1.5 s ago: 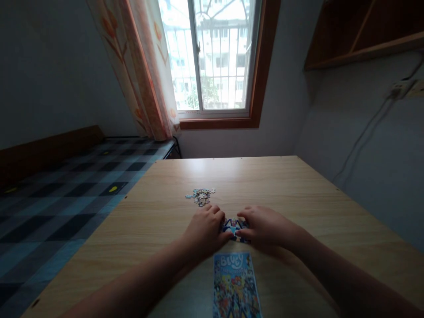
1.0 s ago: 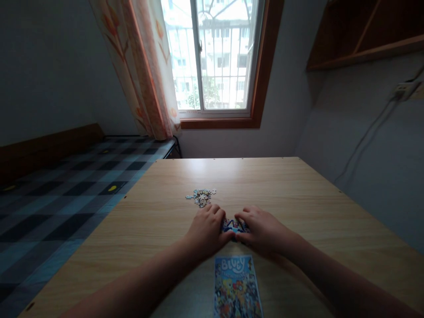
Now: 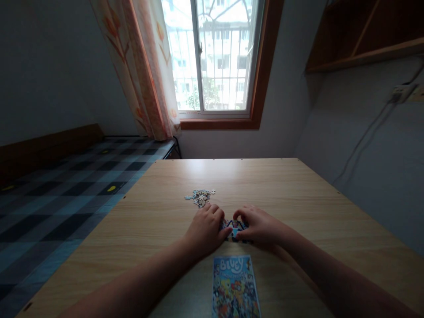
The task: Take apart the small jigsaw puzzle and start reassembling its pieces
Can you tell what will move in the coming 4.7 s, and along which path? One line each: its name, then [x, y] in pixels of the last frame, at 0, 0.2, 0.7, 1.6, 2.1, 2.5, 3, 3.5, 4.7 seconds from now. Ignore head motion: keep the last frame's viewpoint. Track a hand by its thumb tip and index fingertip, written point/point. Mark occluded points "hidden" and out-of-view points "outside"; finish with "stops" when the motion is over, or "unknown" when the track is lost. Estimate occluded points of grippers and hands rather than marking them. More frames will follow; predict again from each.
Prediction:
left hand: [230, 229]/[223, 223] [232, 233]/[225, 225] [228, 224]/[226, 225] [223, 219]/[227, 219] [223, 220]/[230, 220] [219, 220]/[227, 221] [217, 215]/[222, 213] [226, 222]/[232, 219] [217, 218]/[226, 220]
right hand: [238, 238]/[235, 222] [240, 242]/[237, 224] [241, 230]/[238, 224] [241, 223]/[235, 223] [240, 224]/[235, 228] [241, 217]/[236, 214] [241, 216]/[236, 211] [240, 217]/[236, 216] [246, 215]/[241, 215]

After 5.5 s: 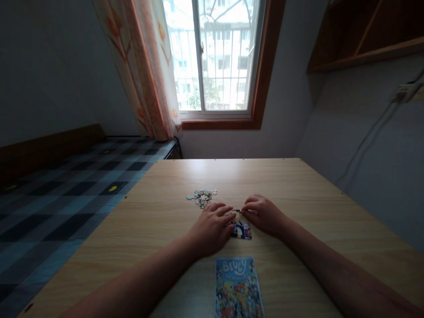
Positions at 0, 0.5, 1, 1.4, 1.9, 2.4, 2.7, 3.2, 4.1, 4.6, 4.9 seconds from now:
left hand: [232, 227]/[240, 218] [232, 222]/[241, 211] [231, 220]/[240, 212] [230, 221]/[241, 213] [226, 210]/[237, 208] [225, 214]/[229, 215] [218, 210]/[221, 214] [209, 211]/[213, 216] [223, 208]/[226, 202] [228, 206]/[230, 200] [222, 200]/[226, 200]
right hand: [243, 211]/[242, 216] [243, 208]/[244, 213] [242, 210]/[244, 214] [243, 210]/[247, 214] [246, 208]/[249, 213] [244, 213]/[246, 216] [253, 208]/[248, 207] [256, 215]/[247, 219] [255, 204]/[243, 202] [254, 206]/[250, 210] [254, 206]/[247, 211]

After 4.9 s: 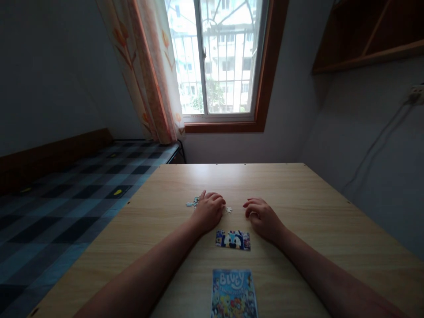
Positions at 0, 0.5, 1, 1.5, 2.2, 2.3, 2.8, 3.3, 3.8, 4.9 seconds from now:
pile of loose jigsaw pieces: [195, 201] [195, 201] [210, 203] [214, 203] [215, 206] [215, 206] [210, 207] [205, 209] [198, 212] [198, 212]
left hand: [222, 207]/[226, 207] [223, 209]/[223, 208] [216, 204]/[215, 197] [213, 201]/[218, 197] [222, 207]/[221, 203] [221, 207]/[220, 205] [213, 207]/[219, 206] [216, 199]/[219, 199] [207, 218]/[208, 222] [217, 234]/[218, 228]
right hand: [254, 215]/[247, 220] [252, 216]/[244, 220] [250, 216]/[244, 222] [249, 217]/[243, 222] [248, 216]/[243, 223] [248, 216]/[243, 223] [249, 216]/[242, 222] [253, 217]/[244, 221] [235, 241]/[231, 231] [237, 243]/[233, 231]

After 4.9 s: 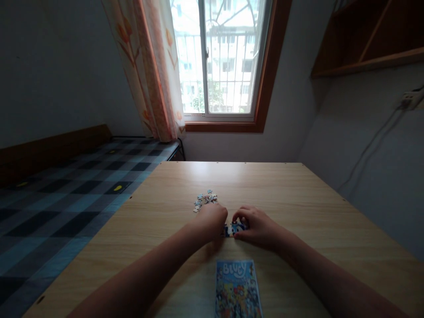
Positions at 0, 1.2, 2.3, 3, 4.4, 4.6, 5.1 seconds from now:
assembled blue jigsaw section: [234, 230] [237, 232] [237, 232] [243, 230] [245, 233] [238, 232] [238, 232]
dark jigsaw piece: hidden hidden hidden hidden [248, 215] [245, 213] [237, 209]
left hand: [219, 228]/[219, 222] [222, 221]/[223, 221] [235, 222]/[236, 222] [241, 223]/[235, 224] [244, 230]/[236, 230] [245, 220]/[241, 212] [239, 211]/[237, 207]
right hand: [238, 236]/[235, 225] [241, 214]/[239, 213] [251, 209]/[243, 211] [249, 234]/[249, 234] [248, 217]/[248, 214] [245, 214]/[245, 208] [244, 208]/[246, 203]

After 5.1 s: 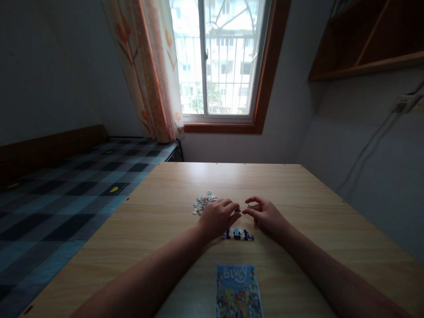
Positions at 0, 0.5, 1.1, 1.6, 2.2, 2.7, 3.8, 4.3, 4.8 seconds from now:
assembled blue jigsaw section: [238, 235] [238, 235] [238, 235] [236, 235] [234, 232] [241, 225] [234, 222] [232, 223] [231, 224]
left hand: [239, 213]/[238, 209] [202, 184]/[203, 184] [198, 183]/[204, 188] [223, 204]/[222, 195] [230, 206]/[229, 197] [238, 233]/[233, 226] [239, 225]/[235, 218] [243, 216]/[243, 207] [239, 210]/[241, 210]
right hand: [245, 210]/[246, 205] [251, 205]/[253, 207] [245, 215]/[235, 204] [245, 232]/[240, 225] [248, 230]/[243, 232] [251, 227]/[247, 229] [251, 221]/[252, 217] [247, 213]/[250, 211] [241, 217]/[242, 213]

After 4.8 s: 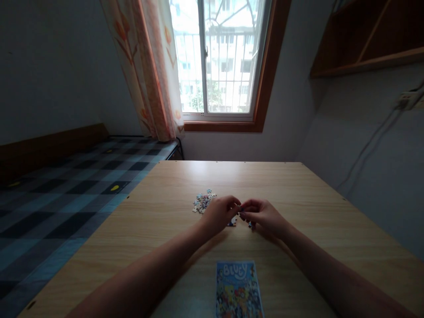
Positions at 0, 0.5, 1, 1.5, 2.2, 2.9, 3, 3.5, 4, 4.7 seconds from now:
dark jigsaw piece: [240, 210] [214, 195] hidden hidden hidden hidden hidden hidden hidden hidden
pale jigsaw piece: [247, 218] [247, 218] [247, 218] [247, 218] [247, 218] [246, 217] [247, 213] [241, 211] hidden hidden
left hand: [239, 208]/[240, 207] [215, 193]/[216, 193] [228, 199]/[228, 196] [241, 212]/[238, 210] [202, 192]/[204, 197] [198, 187]/[203, 190] [206, 189]/[210, 191] [240, 218]/[241, 213] [216, 193]/[214, 192] [199, 191]/[205, 192]
right hand: [241, 215]/[241, 211] [245, 209]/[244, 209] [242, 206]/[243, 205] [242, 209]/[241, 203] [250, 214]/[242, 214] [245, 216]/[245, 217] [244, 214]/[245, 215] [241, 213]/[240, 209] [249, 219]/[243, 215] [260, 230]/[252, 230]

